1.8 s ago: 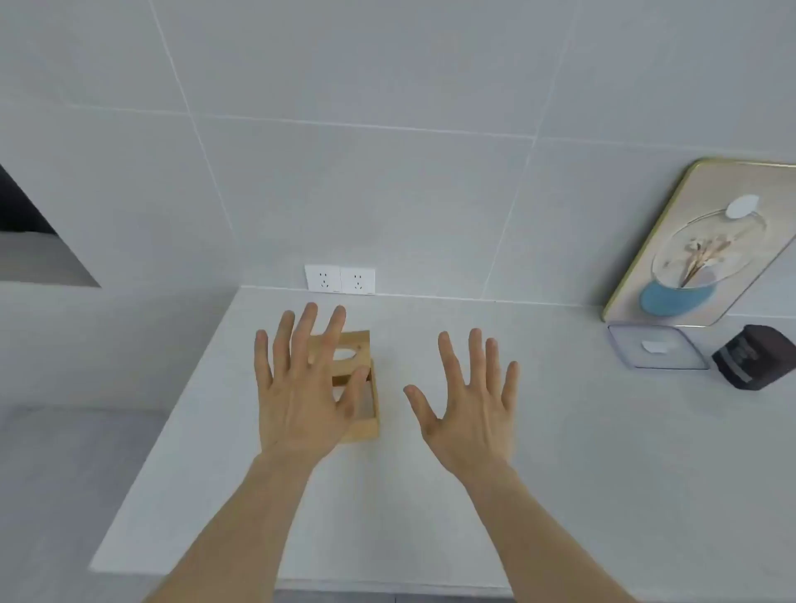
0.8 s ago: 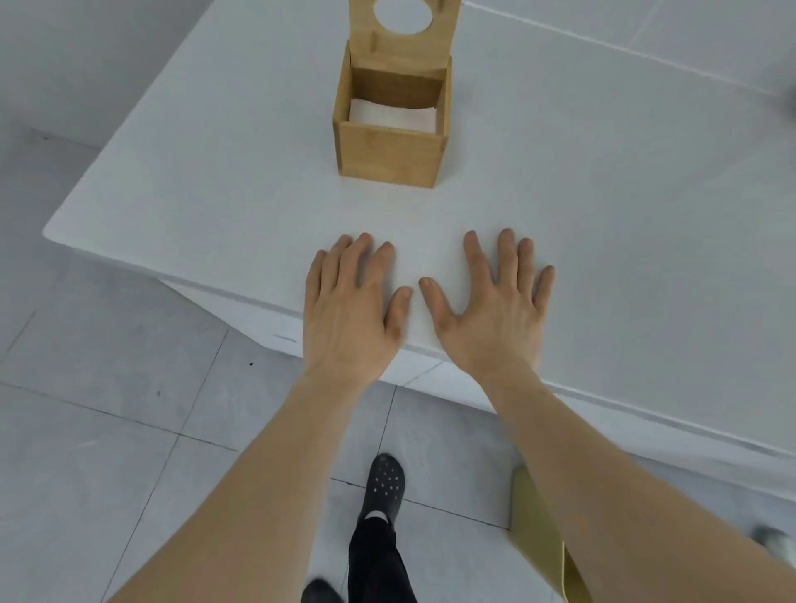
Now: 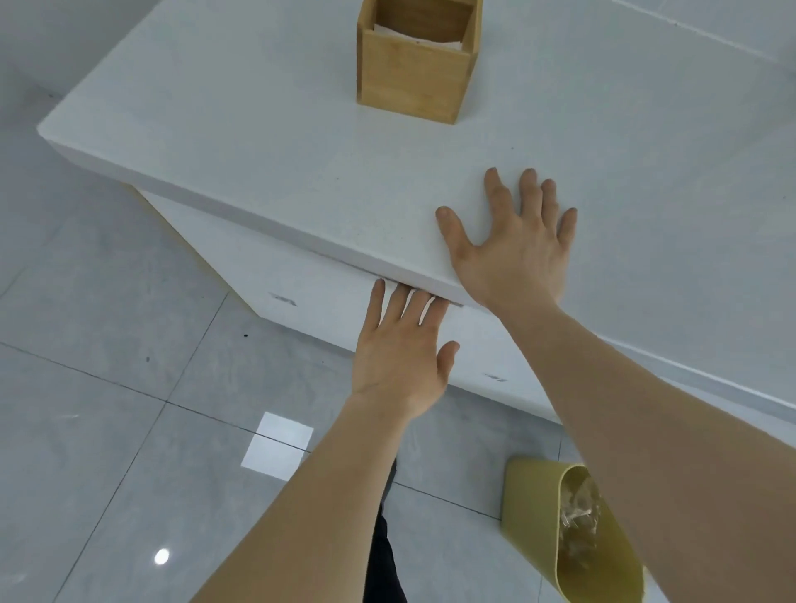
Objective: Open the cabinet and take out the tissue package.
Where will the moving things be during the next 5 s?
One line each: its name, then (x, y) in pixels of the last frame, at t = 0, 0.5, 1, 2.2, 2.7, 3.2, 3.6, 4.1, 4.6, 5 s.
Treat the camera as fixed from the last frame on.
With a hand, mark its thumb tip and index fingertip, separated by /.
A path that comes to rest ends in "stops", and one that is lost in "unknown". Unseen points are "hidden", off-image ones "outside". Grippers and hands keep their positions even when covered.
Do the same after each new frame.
white cabinet door: (298, 286) (212, 297) (165, 348) (120, 347) (120, 347) (120, 347) (120, 347) (120, 347) (143, 359) (227, 357)
clear plastic zip bag: hidden (311, 250) (311, 250) (311, 250) (308, 249) (304, 253) (285, 304) (178, 351) (102, 374) (231, 332)
stack of white tissues: hidden (294, 231) (294, 231) (294, 231) (292, 233) (295, 243) (253, 269) (148, 335) (64, 362) (193, 324)
left hand: (453, 339)/(444, 290) (321, 414)/(303, 386) (150, 437)/(75, 375) (259, 351)/(252, 335) (303, 274)/(287, 262) (305, 280)/(302, 276) (271, 328)/(275, 320) (43, 369)/(32, 311) outside (205, 438)/(187, 410)
right hand: (450, 209)/(499, 171) (448, 211)/(500, 173) (442, 210)/(493, 173) (304, 319)/(302, 310) (327, 253)/(339, 255) (328, 279)/(329, 271) (300, 287)/(301, 303) (204, 361)/(200, 343) (161, 356)/(128, 353) (283, 304)/(261, 321)

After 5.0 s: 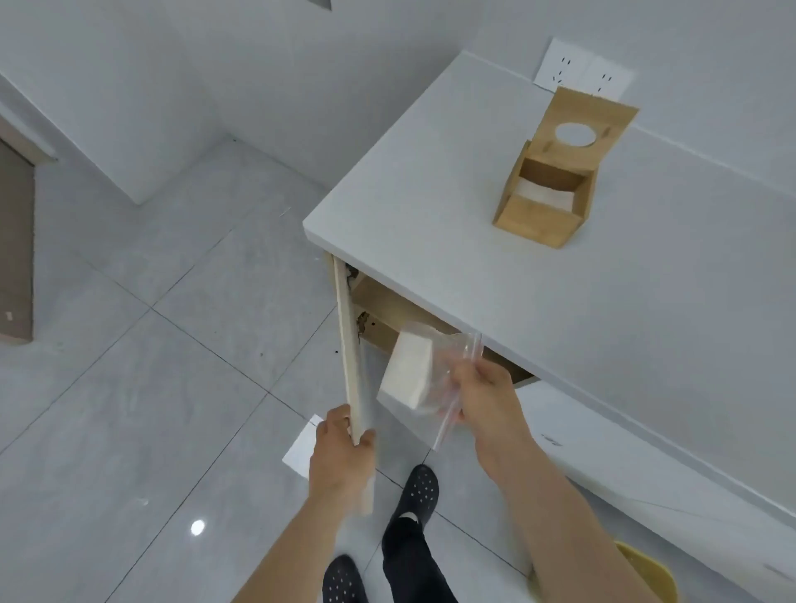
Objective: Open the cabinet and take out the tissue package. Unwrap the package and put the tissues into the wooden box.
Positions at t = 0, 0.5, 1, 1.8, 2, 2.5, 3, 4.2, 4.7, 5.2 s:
white cabinet door: (353, 373) (427, 354) (553, 332) hidden hidden hidden hidden hidden hidden hidden
clear plastic zip bag: (425, 377) (548, 314) (593, 278) (591, 160) (589, 148) (635, 145) (626, 159) (653, 98) (629, 100) (645, 63)
stack of white tissues: (407, 368) (540, 305) (597, 284) (601, 156) (602, 124) (656, 127) (645, 147) (678, 66) (615, 86) (639, 50)
left hand: (368, 430)/(354, 409) (472, 399)/(476, 381) (594, 229)/(614, 218) (621, 134)/(641, 114) (603, 114)/(624, 97) (687, 87)/(676, 88) (638, 117)/(641, 119) (590, 48)/(600, 54) (602, 84)/(597, 83) (621, 46)/(619, 39)
right hand: (452, 366)/(436, 372) (566, 303)/(559, 289) (604, 253)/(605, 234) (617, 116)/(616, 131) (610, 101)/(605, 105) (657, 97)/(643, 103) (640, 124)/(638, 123) (699, 109)/(700, 70) (723, 89)/(767, 64) (703, 78)/(684, 86)

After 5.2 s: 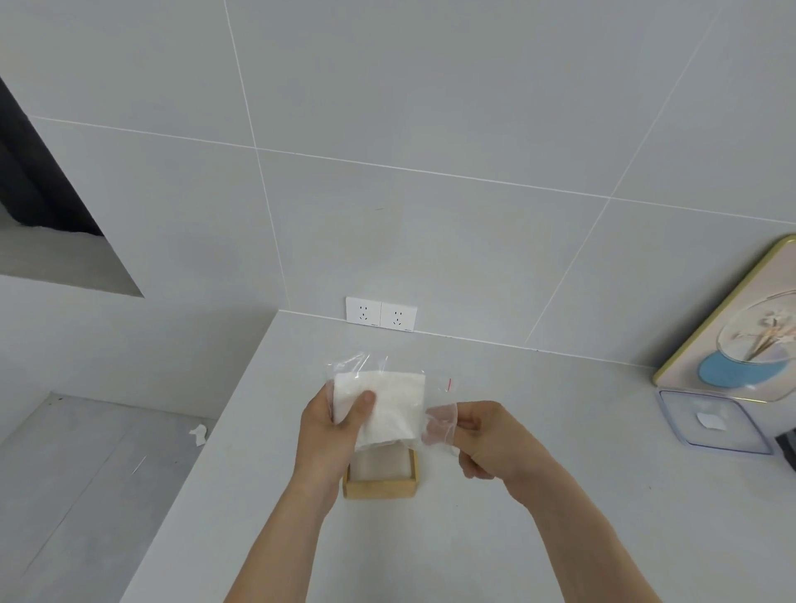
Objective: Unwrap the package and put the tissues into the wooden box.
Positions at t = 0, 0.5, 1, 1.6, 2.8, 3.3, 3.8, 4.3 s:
clear plastic zip bag: (391, 405) (389, 415) (368, 426) (283, 460) (276, 451) stops
stack of white tissues: (379, 407) (377, 413) (385, 421) (403, 419) (387, 447) stops
left hand: (369, 393)/(366, 386) (367, 398)/(370, 387) (339, 423)/(345, 416) (246, 481)/(252, 472) (363, 446)/(353, 431) (369, 435)/(341, 407) (358, 448)/(344, 426) (350, 452)/(358, 434)
right hand: (431, 419)/(423, 421) (414, 414)/(406, 419) (410, 408)/(420, 432) (421, 411)/(419, 419) (411, 443)/(395, 433) (410, 440)/(392, 429) (418, 440)/(421, 433) (418, 445)/(411, 440)

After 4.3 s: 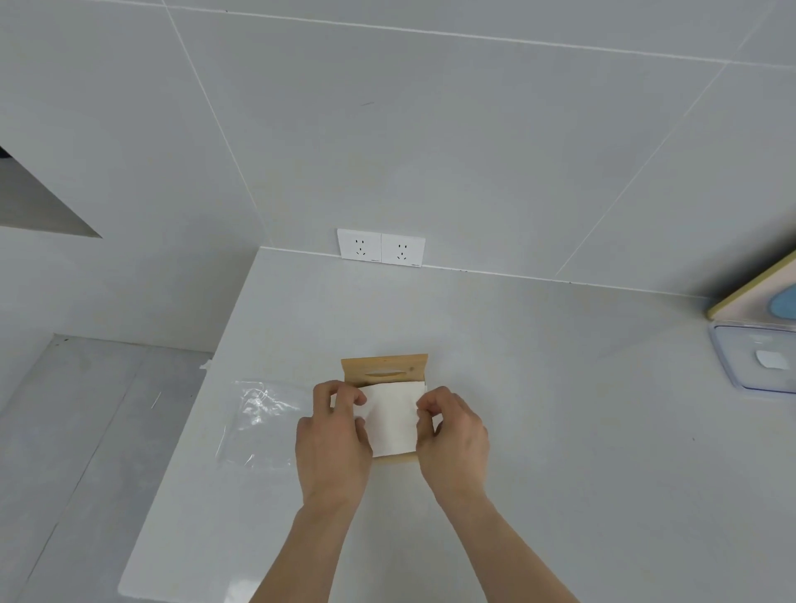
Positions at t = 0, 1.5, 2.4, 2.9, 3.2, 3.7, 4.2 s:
stack of white tissues: (389, 418) (383, 417) (381, 394) (391, 394) stops
left hand: (351, 426)/(358, 406) (354, 435)/(361, 413) (369, 443)/(379, 437) (372, 453)/(393, 435) (370, 464)/(389, 440) (378, 407)/(380, 395) (387, 408)/(375, 381)
right hand: (431, 414)/(422, 411) (405, 445)/(401, 422) (411, 408)/(407, 402) (406, 440)/(410, 446) (405, 440)/(406, 430) (405, 419)/(417, 406) (398, 413)/(413, 391)

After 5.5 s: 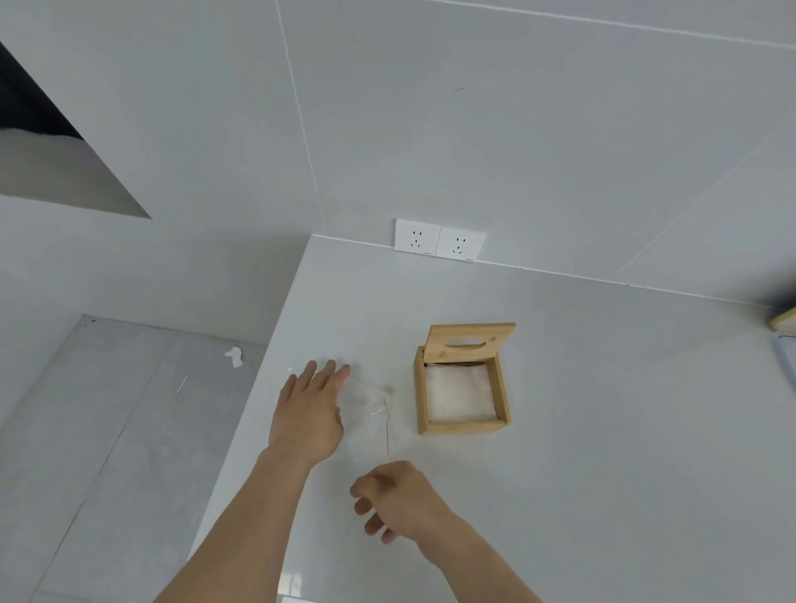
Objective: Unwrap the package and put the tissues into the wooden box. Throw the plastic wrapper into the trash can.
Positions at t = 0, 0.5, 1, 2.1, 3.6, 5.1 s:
clear plastic zip bag: (354, 416) (351, 454) (346, 455) (367, 427) (386, 463) outside
left hand: (329, 403)/(341, 359) (324, 436)/(317, 438) (322, 389)/(342, 378) (302, 354)/(300, 336) (362, 441)/(329, 420) outside
right hand: (363, 488)/(353, 501) (375, 468)/(369, 469) (395, 439)/(383, 445) (427, 404)/(417, 412) (432, 449)/(442, 437) outside

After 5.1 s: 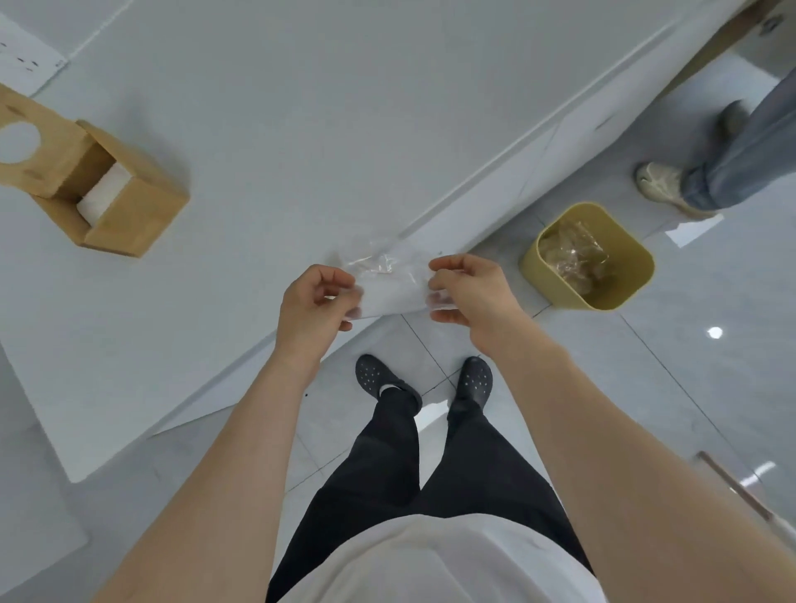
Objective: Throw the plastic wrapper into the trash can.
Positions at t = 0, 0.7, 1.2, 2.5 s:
clear plastic zip bag: (391, 281) (625, 276) (640, 276) (632, 242)
left hand: (357, 291)/(350, 285) (580, 275)/(583, 264) (602, 275)/(606, 265) (595, 261)/(588, 225)
right hand: (436, 284)/(429, 270) (643, 306)/(647, 292) (656, 305)/(654, 294) (613, 259)/(629, 250)

